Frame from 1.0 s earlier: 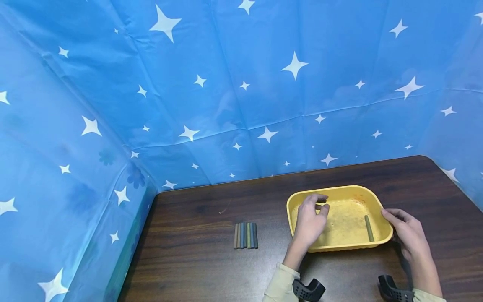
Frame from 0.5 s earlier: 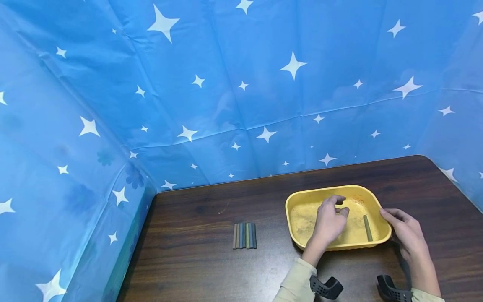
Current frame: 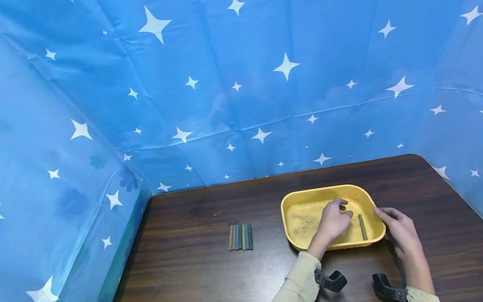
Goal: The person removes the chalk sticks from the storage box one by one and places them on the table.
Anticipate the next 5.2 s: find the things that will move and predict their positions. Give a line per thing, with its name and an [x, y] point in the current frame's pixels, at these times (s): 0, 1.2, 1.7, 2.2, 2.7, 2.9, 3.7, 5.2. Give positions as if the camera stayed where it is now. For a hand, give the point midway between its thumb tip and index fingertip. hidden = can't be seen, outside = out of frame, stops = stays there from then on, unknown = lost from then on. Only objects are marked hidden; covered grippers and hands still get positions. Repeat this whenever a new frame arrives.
olive green chalk stick: [362, 227] [370, 227] [370, 225] [367, 221] [363, 217] [358, 213] [307, 210] [227, 236]
left hand: [337, 203] [354, 211] [357, 214] unknown

